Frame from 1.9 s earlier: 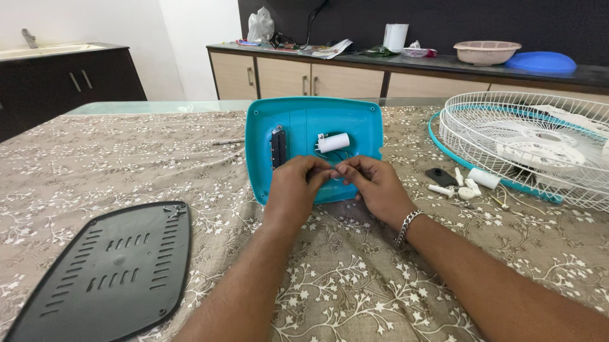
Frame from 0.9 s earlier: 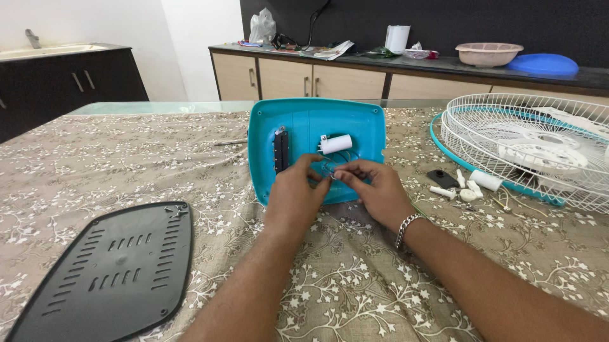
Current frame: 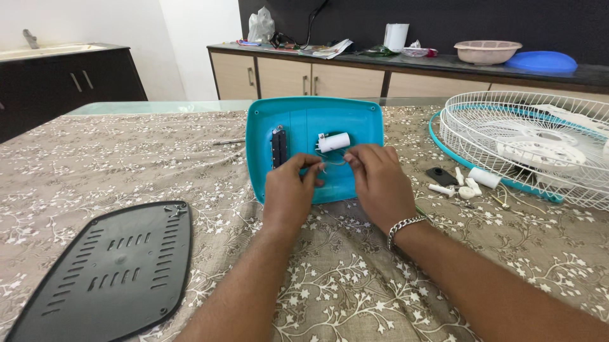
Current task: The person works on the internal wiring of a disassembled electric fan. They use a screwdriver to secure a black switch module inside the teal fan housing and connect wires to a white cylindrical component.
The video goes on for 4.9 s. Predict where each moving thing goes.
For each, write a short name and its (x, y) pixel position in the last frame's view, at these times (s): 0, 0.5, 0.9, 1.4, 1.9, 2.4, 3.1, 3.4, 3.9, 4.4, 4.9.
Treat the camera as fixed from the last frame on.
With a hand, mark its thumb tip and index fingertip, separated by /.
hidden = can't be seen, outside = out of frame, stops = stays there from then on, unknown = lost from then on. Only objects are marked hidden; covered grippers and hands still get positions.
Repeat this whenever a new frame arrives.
bundle of thin coloured wires: (331, 161) (328, 157) (326, 157) (324, 157) (324, 158) (324, 158) (325, 155) (328, 156) (315, 154) stops
left hand: (321, 163)/(320, 162) (316, 159)/(313, 152) (311, 151)/(309, 146) (315, 152)/(307, 139) (313, 147)/(308, 133) (305, 141)/(310, 140) (310, 151)/(312, 146) (310, 150)/(310, 147) (304, 154)/(301, 153) (312, 160)/(304, 148) (309, 155)/(309, 148)
right hand: (349, 157)/(349, 153) (347, 146)/(348, 144) (339, 134)/(340, 135) (329, 134)/(324, 135) (326, 137)/(326, 131) (324, 137)/(336, 132) (332, 149)/(349, 132) (342, 157)/(350, 137) (319, 155)/(313, 139) (320, 149)/(317, 145) (318, 142)/(315, 138)

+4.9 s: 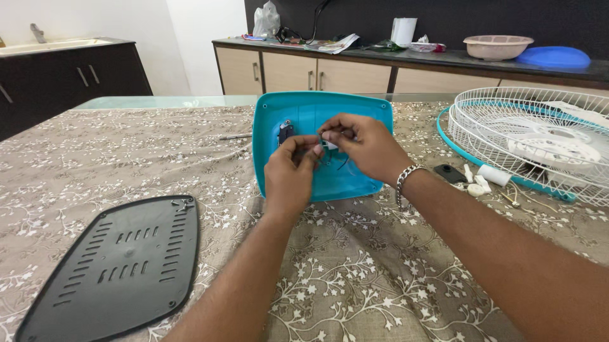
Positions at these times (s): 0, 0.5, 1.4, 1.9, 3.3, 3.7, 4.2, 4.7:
left hand: (318, 149)/(317, 143) (316, 161)/(315, 157) (307, 145)/(286, 122) (310, 148)/(305, 136) (316, 151)/(316, 142) (308, 145)/(315, 136) (320, 153)/(304, 131) (314, 148)/(290, 130)
right hand: (327, 137)/(323, 133) (323, 139)/(325, 133) (324, 145)/(322, 141) (321, 146)/(324, 146) (327, 138)/(323, 137) stops

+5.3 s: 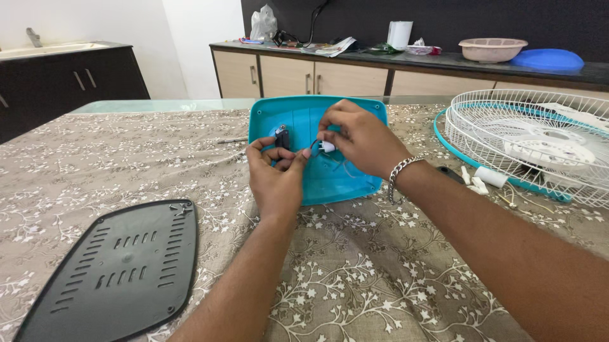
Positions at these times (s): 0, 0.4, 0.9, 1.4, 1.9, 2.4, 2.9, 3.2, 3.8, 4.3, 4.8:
left hand: (307, 151)/(274, 141) (314, 173)/(303, 145) (313, 176)/(311, 162) (318, 163)/(316, 154) (314, 171)/(314, 155) (315, 154)/(312, 147) (313, 151)/(289, 137) (312, 153)/(296, 131) (321, 156)/(317, 150) (318, 156)/(316, 154) (315, 149)/(310, 148)
right hand: (319, 136)/(321, 129) (338, 116)/(344, 118) (342, 114)/(345, 117) (328, 139)/(323, 130) (335, 142)/(324, 137) (328, 142)/(321, 136) (325, 144)/(319, 141) (322, 147)/(319, 146) (325, 143)/(325, 143) (331, 149)/(326, 148) (330, 148)/(326, 140)

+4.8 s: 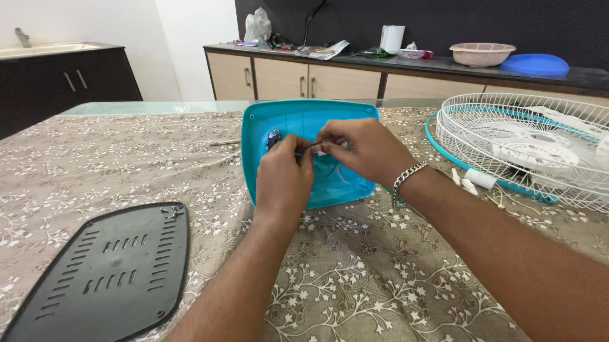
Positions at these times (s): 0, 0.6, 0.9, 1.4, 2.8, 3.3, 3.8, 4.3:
teal fan base housing: (310, 153) (310, 153) (310, 153) (310, 153) (318, 153) (358, 175) (379, 166) (341, 168)
bundle of thin coloured wires: (316, 151) (318, 151) (317, 149) (319, 154) (382, 165) stops
left hand: (310, 149)/(305, 147) (312, 149)/(306, 144) (308, 150)/(297, 147) (315, 163)/(311, 158) (246, 127)/(250, 143) (291, 155)/(300, 163) (292, 145)/(299, 157) (262, 136)/(284, 136)
right hand: (325, 148)/(321, 140) (323, 144)/(319, 139) (327, 132)/(328, 131) (331, 126)/(329, 129) (364, 134)/(361, 142) (411, 127)/(397, 158) (436, 122)/(407, 138) (402, 128)/(383, 149)

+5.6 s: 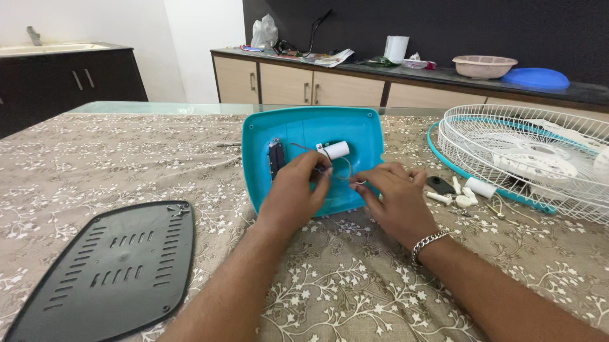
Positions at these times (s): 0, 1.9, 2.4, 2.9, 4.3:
right hand: (357, 192)/(355, 185) (360, 187)/(358, 179) (358, 188)/(358, 182) (368, 184)/(365, 176) (353, 167)/(342, 155)

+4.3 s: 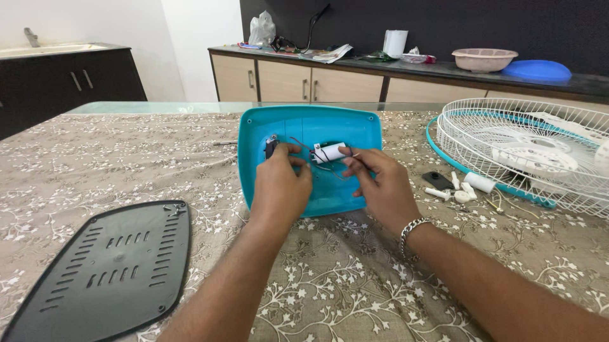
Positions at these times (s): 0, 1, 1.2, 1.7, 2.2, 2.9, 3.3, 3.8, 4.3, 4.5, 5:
left hand: (306, 165)/(296, 150) (303, 147)/(303, 140) (306, 146)/(294, 143) (302, 145)/(283, 137) (306, 149)/(290, 136) (312, 152)/(294, 138) (306, 145)/(294, 136) (340, 185)/(317, 170) (332, 171)/(322, 155) (324, 159)/(296, 136) (327, 163)/(301, 146)
right hand: (350, 163)/(339, 152) (348, 154)/(340, 153) (324, 172)/(325, 175) (325, 172)/(317, 163) (322, 163)/(319, 158) (326, 160)/(315, 160) (325, 168)/(318, 169) (351, 165)/(358, 155) (343, 170)/(333, 160) (349, 151)/(340, 131) (338, 139)/(334, 137)

